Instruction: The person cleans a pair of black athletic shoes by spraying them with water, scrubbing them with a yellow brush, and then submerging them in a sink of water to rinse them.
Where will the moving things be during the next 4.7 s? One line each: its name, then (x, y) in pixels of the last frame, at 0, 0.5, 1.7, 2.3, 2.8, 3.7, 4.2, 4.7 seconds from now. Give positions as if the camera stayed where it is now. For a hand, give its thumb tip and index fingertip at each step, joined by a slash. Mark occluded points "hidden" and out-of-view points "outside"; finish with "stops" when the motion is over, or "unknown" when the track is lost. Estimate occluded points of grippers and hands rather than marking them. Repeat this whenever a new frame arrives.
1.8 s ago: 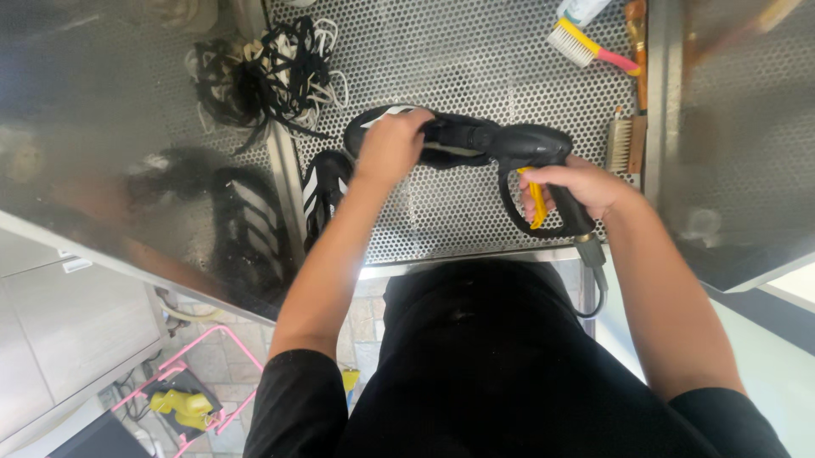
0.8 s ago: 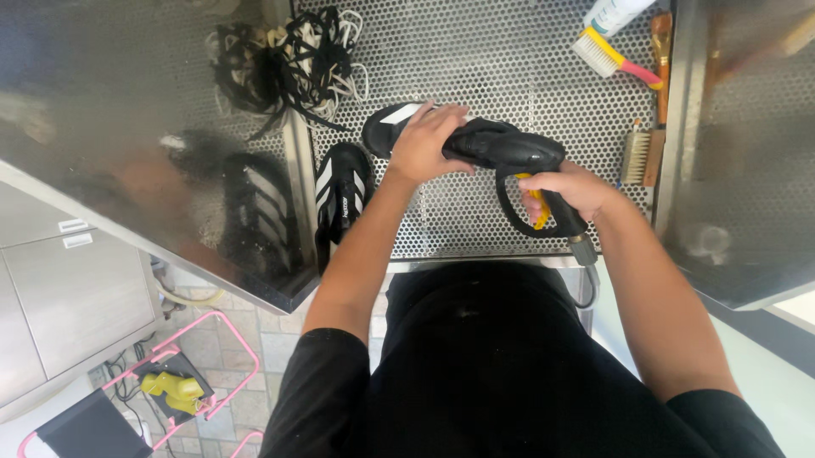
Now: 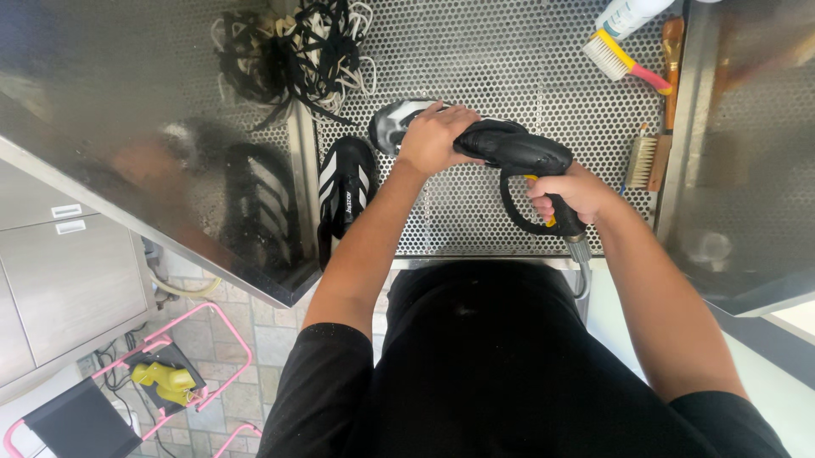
black athletic shoe with white stripes: (447, 134) (447, 134) (448, 134) (448, 133) (446, 133) (444, 134) (469, 119) (472, 180)
black spray gun with yellow trigger: (534, 159) (533, 159) (534, 161) (547, 162) (550, 166) (555, 168) (626, 215) (616, 295)
left hand: (482, 164)/(476, 118) (483, 164)/(477, 119) (483, 163)/(476, 119) (482, 166)/(475, 117) (482, 167)/(480, 118) (479, 165)/(479, 115) (457, 145)/(451, 114) (455, 164)/(498, 172)
right hand: (532, 192)/(537, 190) (532, 194)/(536, 189) (531, 194)/(538, 192) (545, 196)/(547, 192) (549, 201)/(560, 207) (553, 207)/(557, 202) (600, 256)/(601, 237) (579, 322)/(591, 305)

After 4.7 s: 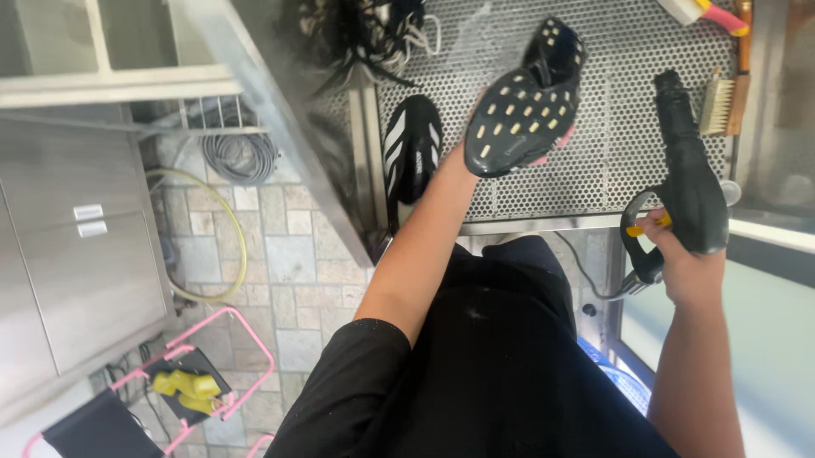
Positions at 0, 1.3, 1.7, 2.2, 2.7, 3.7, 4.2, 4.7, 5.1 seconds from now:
black athletic shoe with white stripes: (528, 104) (328, 325) (173, 290) (46, 209) outside outside outside outside hidden
black spray gun with yellow trigger: (689, 191) (573, 198) (545, 181) (524, 139) (502, 183) (461, 267) (487, 263) (497, 214) (500, 210)
left hand: (515, 84)/(552, 97) (365, 321)/(345, 277) (239, 288)/(211, 267) (146, 221)/(110, 221) (95, 156)/(58, 159) (6, 49)/outside (136, 73)/(137, 74) (303, 156)/(309, 150) (325, 188)/(317, 180)
right hand: (651, 227)/(663, 208) (542, 225)/(553, 213) (517, 195)/(529, 181) (494, 162)/(508, 150) (482, 141)/(483, 128) (506, 217)/(508, 200) (517, 221)/(533, 213) (477, 216)/(492, 207) (475, 233)/(486, 223)

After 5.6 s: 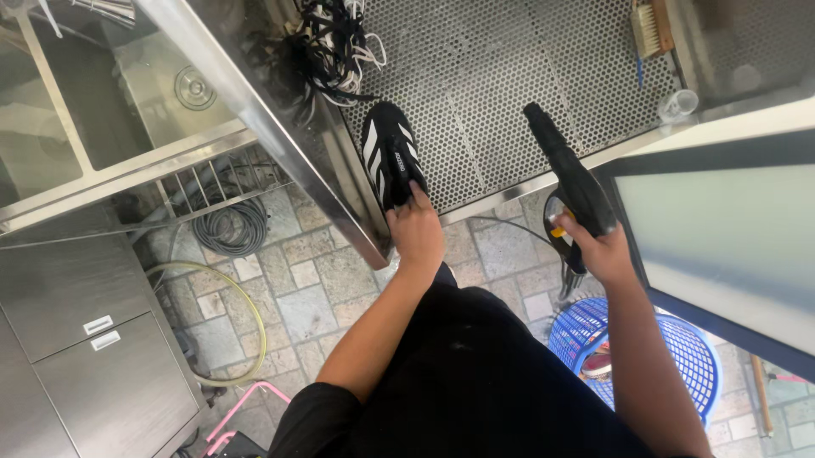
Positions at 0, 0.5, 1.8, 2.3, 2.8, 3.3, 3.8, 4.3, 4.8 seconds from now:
black athletic shoe with white stripes: (395, 163) (442, 102) (422, 95) (419, 97) (420, 97) (420, 97) (441, 82) (459, 75) (473, 131)
black spray gun with yellow trigger: (583, 197) (716, 159) (747, 166) (776, 139) (782, 138) (753, 167) (730, 171) (742, 164) (745, 163)
left hand: (434, 218)/(412, 183) (466, 142)/(448, 118) (430, 91)/(417, 96) (427, 89)/(419, 95) (427, 89)/(417, 95) (421, 91)/(414, 97) (472, 145)/(443, 130) (514, 115)/(492, 109) (491, 87)/(482, 93)
right hand: (561, 224)/(565, 213) (693, 198)/(681, 202) (724, 200)/(732, 210) (742, 182)/(740, 190) (744, 183)/(745, 190) (723, 206)/(730, 215) (703, 216)/(692, 209) (711, 211)/(701, 206) (713, 207)/(712, 213)

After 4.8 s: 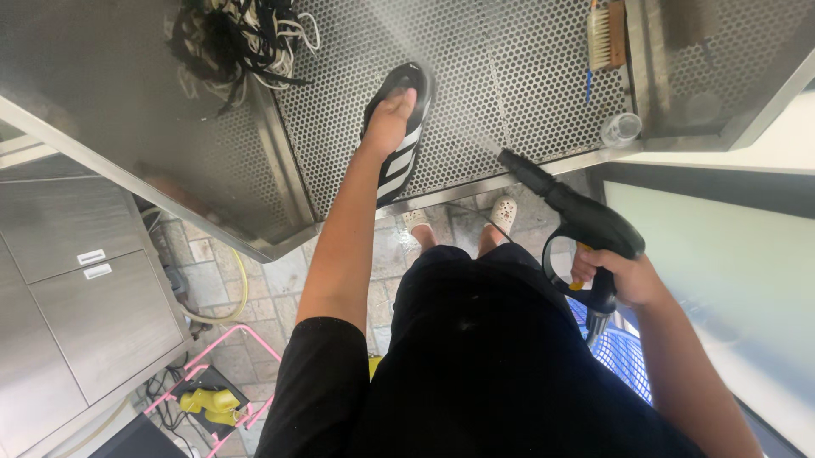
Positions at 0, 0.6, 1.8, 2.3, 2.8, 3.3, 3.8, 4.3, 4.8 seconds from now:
black athletic shoe with white stripes: (397, 134) (399, 135) (362, 110) (358, 123) (367, 124) (372, 114) (371, 117) (375, 118) (367, 122)
black spray gun with yellow trigger: (595, 225) (612, 217) (558, 175) (537, 92) (519, 69) stops
yellow scrub brush with pink handle: hidden hidden hidden hidden outside (375, 125) (370, 126) (387, 128) (387, 34)
left hand: (413, 91)/(414, 94) (410, 94)/(412, 96) (386, 133)/(371, 116) (384, 147)/(378, 124) (366, 134)/(374, 130) (362, 132)/(392, 135) (361, 128)/(395, 120) (362, 128)/(397, 123) (352, 128)/(375, 125)
right hand: (586, 256)/(588, 261) (598, 251)/(599, 253) (555, 197)/(559, 190) (549, 104)/(589, 73) outside (418, 145)/(410, 122) (404, 149)/(403, 124) (421, 152)/(415, 126) (424, 59)/(419, 31)

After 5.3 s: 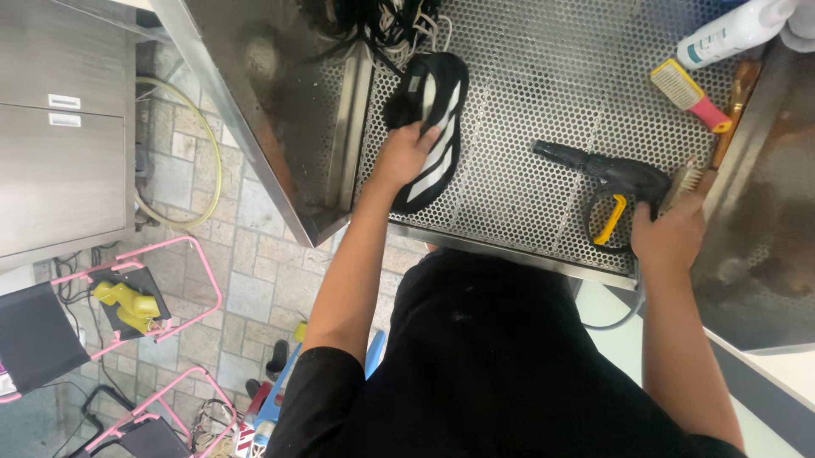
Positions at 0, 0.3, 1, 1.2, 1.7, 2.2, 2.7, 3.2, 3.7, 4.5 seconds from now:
black athletic shoe with white stripes: (427, 131) (439, 137) (440, 125) (439, 122) (456, 122) (457, 118) (469, 127) (492, 147) (488, 134) (484, 136)
black spray gun with yellow trigger: (628, 182) (617, 215) (606, 280) (624, 263) (523, 207) (499, 198) (592, 230) (611, 229) (578, 160) (560, 157)
left hand: (436, 128)/(429, 134) (455, 127)/(454, 121) (452, 108)/(457, 105) (458, 112)/(459, 102) (485, 177)/(465, 131) (481, 180)/(475, 147) (468, 119)/(470, 102) (494, 158)/(497, 157) (485, 161)/(496, 137) (505, 167)/(504, 117)
right hand: (641, 202)/(685, 187) (602, 259)/(611, 242) (592, 305)/(587, 309) (615, 292)/(589, 283) (526, 230)/(517, 235) (498, 217)/(496, 222) (570, 260)/(567, 245) (590, 255)/(583, 253) (577, 186)/(561, 195) (552, 187)/(558, 191)

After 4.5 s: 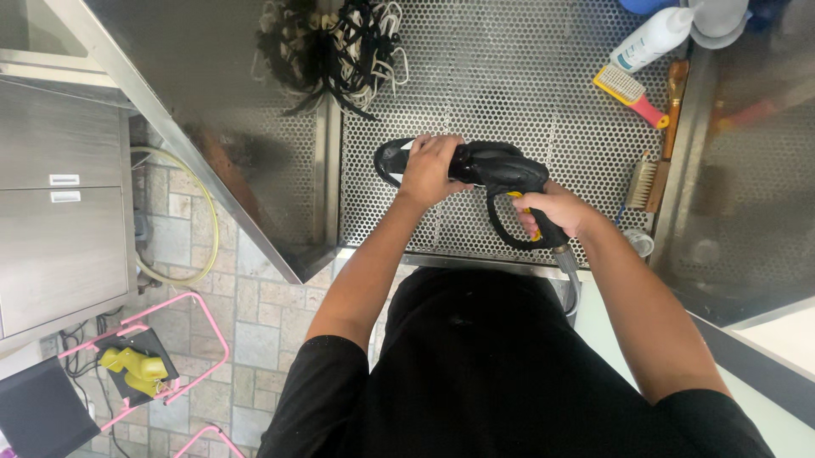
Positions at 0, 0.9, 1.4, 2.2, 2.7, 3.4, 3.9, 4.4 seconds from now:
black athletic shoe with white stripes: (446, 163) (446, 163) (447, 165) (447, 165) (450, 171) (435, 181) (423, 187) (404, 262)
black spray gun with yellow trigger: (512, 176) (513, 173) (515, 174) (515, 173) (599, 196) (592, 137) (582, 130) (560, 167)
left hand: (469, 189)/(461, 144) (472, 185)/(470, 143) (469, 185)/(470, 145) (465, 184)/(469, 145) (475, 185)/(459, 140) (416, 168)/(452, 180) (398, 175)/(423, 182) (409, 279)/(370, 241)
right hand: (514, 203)/(521, 207) (515, 204)/(520, 209) (514, 205)/(519, 208) (516, 205)/(520, 207) (592, 236)/(581, 217) (592, 161)/(609, 138) (581, 170)/(632, 126) (462, 252)/(457, 189)

